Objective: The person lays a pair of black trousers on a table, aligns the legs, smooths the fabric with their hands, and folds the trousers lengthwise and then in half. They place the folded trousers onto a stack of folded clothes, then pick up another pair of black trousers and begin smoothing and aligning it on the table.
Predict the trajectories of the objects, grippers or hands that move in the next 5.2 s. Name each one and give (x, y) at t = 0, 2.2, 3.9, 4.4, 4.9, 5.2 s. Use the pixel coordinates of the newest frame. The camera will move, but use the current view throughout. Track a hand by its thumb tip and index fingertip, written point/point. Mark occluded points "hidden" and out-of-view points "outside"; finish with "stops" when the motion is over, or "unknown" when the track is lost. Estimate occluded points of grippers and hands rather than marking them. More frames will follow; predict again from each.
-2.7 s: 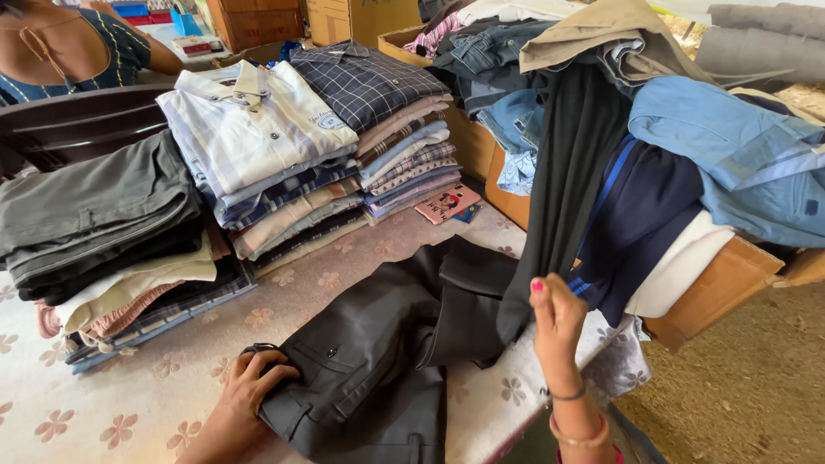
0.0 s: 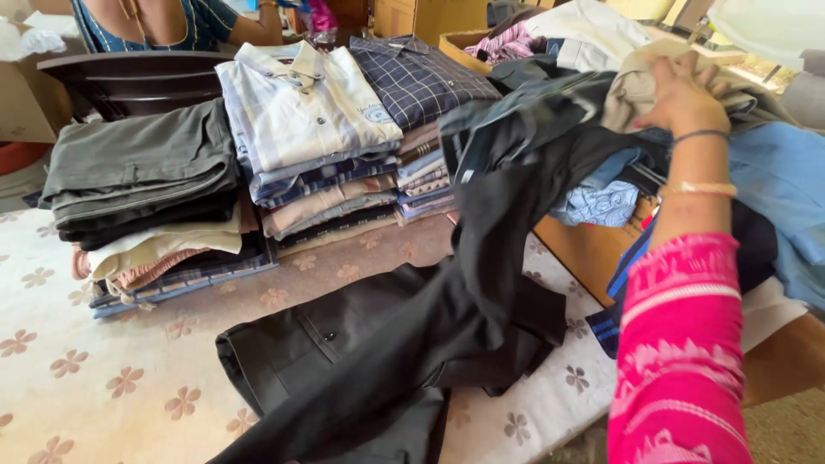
black trousers: hidden hidden hidden hidden (90, 394) (34, 431)
dark grey trousers: (329, 348) (329, 348) (497, 255) (774, 120) hidden hidden
grey-blue jeans: (528, 116) (749, 122) (749, 122) (749, 122) hidden hidden
right hand: (648, 104)/(668, 57) (531, 227)/(538, 202) (610, 178)/(585, 182) (822, 177)/outside (646, 226)/(652, 219) (421, 324)/(398, 287)

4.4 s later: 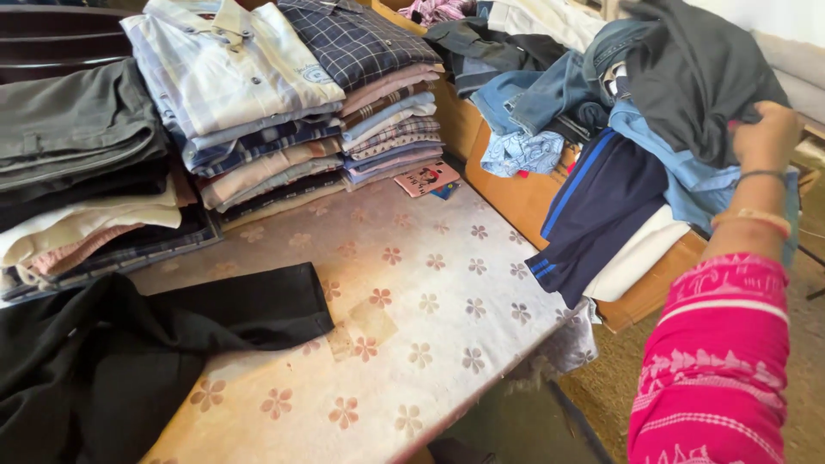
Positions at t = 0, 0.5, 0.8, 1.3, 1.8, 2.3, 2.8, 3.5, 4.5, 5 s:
black trousers: hidden (57, 415) (4, 455) (159, 344) (198, 374) (205, 363) (230, 366) (248, 349) (209, 347) (243, 361)
right hand: (737, 126)/(757, 106) (598, 180)/(602, 174) (402, 295)/(375, 263) (262, 218)/(250, 217) (332, 170)/(327, 185) (292, 239)/(274, 227) (383, 184)/(382, 169) (279, 268)/(281, 258) (221, 443)/(208, 417) (273, 322)/(268, 284)

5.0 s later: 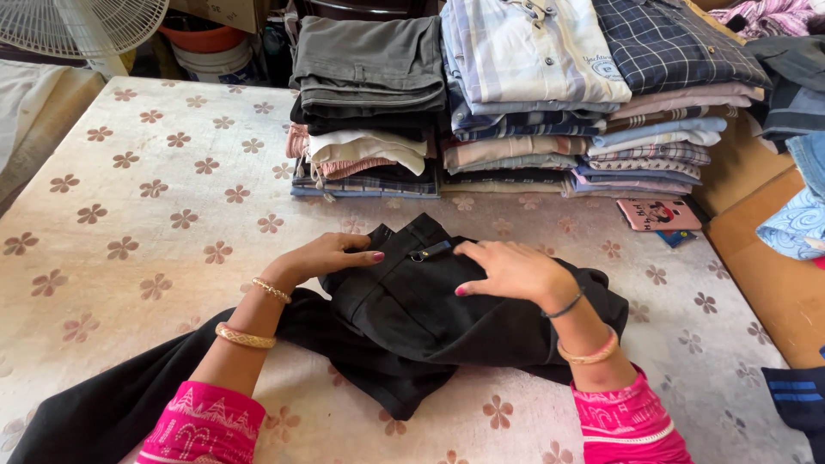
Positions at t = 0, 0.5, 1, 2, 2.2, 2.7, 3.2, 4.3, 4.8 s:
black trousers: (432, 316) (431, 322) (431, 289) (731, 179) (636, 166) (441, 340) (445, 347) (427, 361) (433, 361)
left hand: (379, 258)/(373, 254) (387, 288)/(381, 272) (390, 240)/(395, 236) (403, 2)/outside (189, 64)/(183, 40) (179, 334)/(183, 317) (163, 374)/(157, 325) (185, 367)/(149, 325) (190, 452)/(203, 412)
right hand: (459, 292)/(463, 253) (432, 303)/(408, 260) (477, 354)/(466, 310) (570, 215)/(577, 197) (694, 226)/(726, 201) (650, 328)/(655, 313) (697, 329)/(704, 300) (615, 381)/(614, 355) (630, 342)/(626, 327)

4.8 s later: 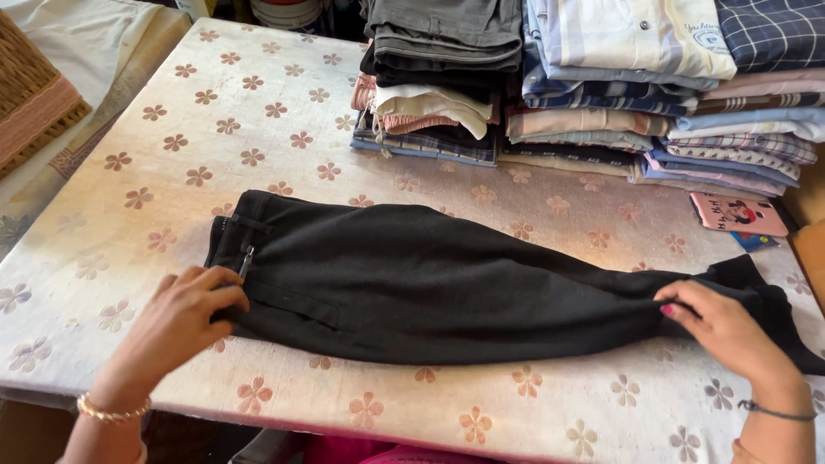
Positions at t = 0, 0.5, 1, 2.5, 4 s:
black trousers: (458, 290) (451, 216) (435, 256) (407, 282) (437, 297)
left hand: (235, 332)/(249, 302) (262, 103)/(248, 92) (222, 273)/(181, 272) (438, 289)/(447, 264) (399, 247)/(399, 222)
right hand: (662, 313)/(661, 299) (676, 184)/(679, 184) (659, 356)/(664, 313) (719, 356)/(724, 338) outside/(804, 419)

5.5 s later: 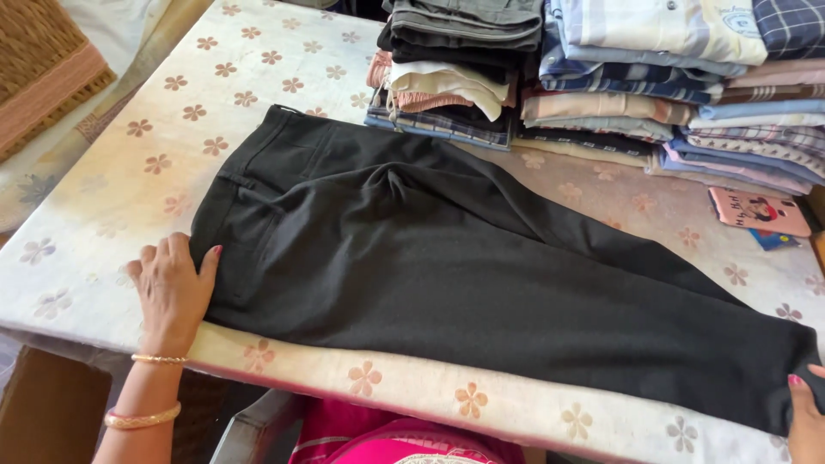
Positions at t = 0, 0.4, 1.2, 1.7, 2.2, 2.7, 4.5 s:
black trousers: (470, 277) (440, 291) (428, 291) (432, 278) (416, 265) (412, 267) (449, 306)
left hand: (218, 250)/(186, 248) (179, 237)/(146, 250) (330, 158)/(320, 141) (314, 149)/(294, 124) (263, 95)/(245, 92) (242, 86)/(223, 90) (148, 323)/(163, 304)
right hand: (795, 383)/(803, 380) (812, 392)/(822, 396) (693, 297)/(703, 290) (652, 295)/(668, 291) (673, 241)/(683, 245) (634, 269)/(643, 244) (764, 410)/(765, 390)

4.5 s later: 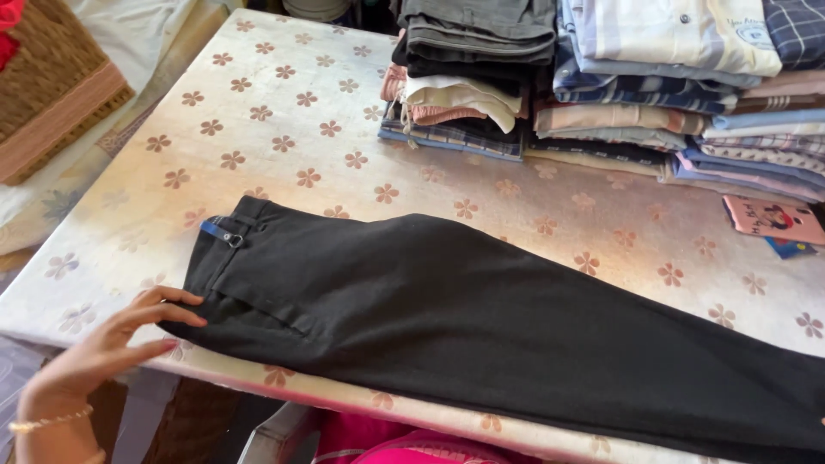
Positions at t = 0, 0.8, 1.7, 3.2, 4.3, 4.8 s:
black trousers: (470, 322) (478, 317) (467, 315) (464, 317) (442, 266) (438, 267)
left hand: (174, 344)/(188, 324) (262, 233)/(209, 211) (244, 247)/(207, 217) (234, 251)/(197, 232) (202, 193)/(170, 175) (193, 185)/(157, 167)
right hand: (794, 427)/(794, 407) (567, 287)/(560, 253) (416, 246)/(406, 181) (426, 210)/(416, 188) (389, 145)/(383, 141) (486, 215)/(469, 196)

